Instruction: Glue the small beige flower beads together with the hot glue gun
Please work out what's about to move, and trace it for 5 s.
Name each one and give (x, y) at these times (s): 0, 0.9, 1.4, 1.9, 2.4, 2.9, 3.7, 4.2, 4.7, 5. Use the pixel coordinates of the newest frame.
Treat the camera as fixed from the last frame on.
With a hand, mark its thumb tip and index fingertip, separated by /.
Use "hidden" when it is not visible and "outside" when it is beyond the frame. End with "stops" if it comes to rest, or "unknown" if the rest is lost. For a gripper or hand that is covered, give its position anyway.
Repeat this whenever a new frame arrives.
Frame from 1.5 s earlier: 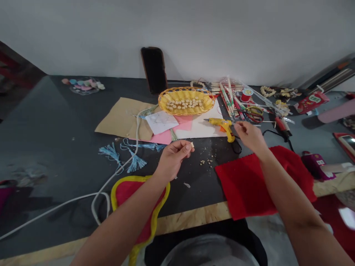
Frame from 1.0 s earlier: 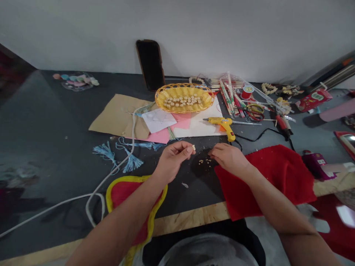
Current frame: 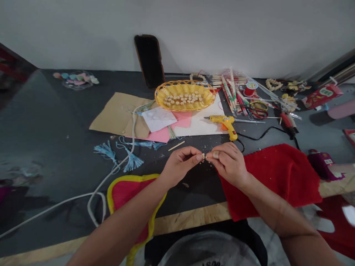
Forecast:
yellow hot glue gun: (224, 122) (224, 122) (224, 122) (224, 122) (224, 122) (224, 122) (224, 122) (226, 122) (230, 121) (243, 127)
right hand: (209, 157)/(207, 159) (210, 158)/(208, 158) (210, 158)/(209, 160) (209, 158)/(208, 160) (212, 160)/(210, 153) (215, 157)/(213, 148) (223, 146)/(220, 146) (226, 134)/(232, 127) (236, 132)/(239, 124) (246, 134)/(235, 134)

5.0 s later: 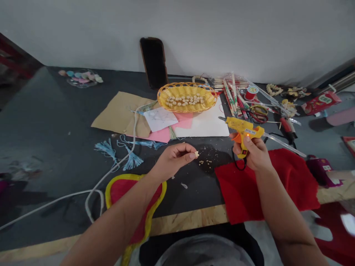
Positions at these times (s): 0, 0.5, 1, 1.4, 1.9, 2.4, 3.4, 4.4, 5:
yellow hot glue gun: (243, 131) (225, 151) (223, 152) (223, 152) (223, 152) (224, 152) (224, 153) (223, 127) (223, 127)
beige flower bead cluster: (197, 154) (190, 150) (193, 153) stops
left hand: (198, 154)/(195, 157) (191, 150)/(189, 151) (193, 154)/(191, 155) (192, 153)/(191, 156) (192, 154)/(190, 156) (193, 154)/(191, 156) (192, 154)/(191, 154) (195, 152)/(193, 153) (196, 154)/(193, 156)
right hand: (245, 137)/(235, 137) (234, 154)/(223, 160) (232, 156)/(223, 163) (232, 156)/(222, 164) (231, 156)/(225, 165) (231, 156)/(226, 166) (231, 157)/(222, 161) (210, 160)/(208, 161) (203, 162)/(203, 163)

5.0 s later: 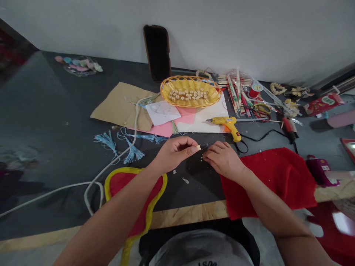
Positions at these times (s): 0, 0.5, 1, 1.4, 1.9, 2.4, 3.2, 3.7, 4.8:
beige flower bead cluster: (199, 147) (205, 155) (205, 156) (205, 156) (205, 155) (205, 156) (206, 156) (206, 155) (208, 162)
left hand: (200, 149)/(196, 151) (204, 156)/(203, 157) (204, 156)/(203, 157) (204, 156)/(203, 157) (205, 156)/(203, 157) (205, 156)/(202, 157) (206, 157)/(203, 158) (209, 156)/(204, 158) (210, 164)/(205, 167)
right hand: (205, 157)/(206, 159) (210, 154)/(210, 156) (209, 156)/(209, 156) (210, 157)/(210, 158) (211, 157)/(210, 158) (211, 158)/(209, 159) (208, 158)/(209, 159) (212, 159)/(209, 156) (207, 165)/(207, 160)

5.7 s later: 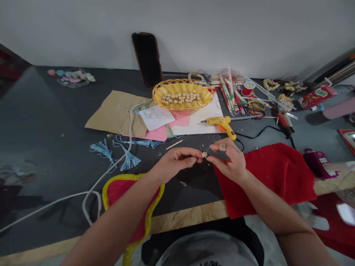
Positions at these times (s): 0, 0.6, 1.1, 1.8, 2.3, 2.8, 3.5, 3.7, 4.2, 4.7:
beige flower bead cluster: (205, 154) (208, 143) (213, 147) (213, 145) (212, 146) (204, 154) (204, 158) stops
left hand: (200, 160)/(203, 156) (195, 161)/(207, 141) (191, 159)/(210, 147) (198, 163)/(211, 146) (202, 162)/(206, 154) (204, 158)/(203, 159) (204, 159)/(204, 158) (204, 158)/(203, 160) (204, 159)/(201, 163) (203, 160)/(203, 158)
right hand: (208, 157)/(210, 149) (215, 150)/(215, 139) (212, 152)/(212, 149) (214, 148)/(210, 148) (214, 148)/(211, 149) (206, 157)/(205, 157) (204, 161)/(204, 159) (204, 161)/(204, 160) (203, 163)/(204, 161) (206, 161)/(205, 159)

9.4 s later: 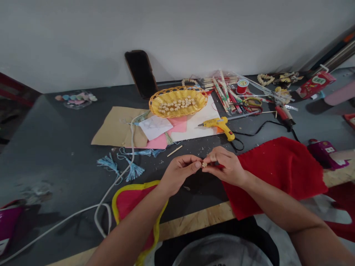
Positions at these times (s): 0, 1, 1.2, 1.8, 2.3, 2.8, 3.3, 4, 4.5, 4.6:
left hand: (203, 164)/(202, 165) (204, 166)/(203, 169) (205, 167)/(203, 170) (204, 165)/(202, 167) (203, 164)/(202, 167) (204, 165)/(202, 169) (206, 166)/(202, 170) (204, 164)/(202, 167) (199, 159)/(198, 158) (198, 159)/(197, 157)
right hand: (202, 169)/(204, 165) (203, 170)/(205, 166) (202, 173)/(206, 167) (203, 168)/(205, 167) (204, 168)/(206, 166) (203, 170)/(203, 164) (203, 171)/(203, 167) (204, 168)/(203, 164) (207, 162)/(206, 160) (208, 160)/(207, 158)

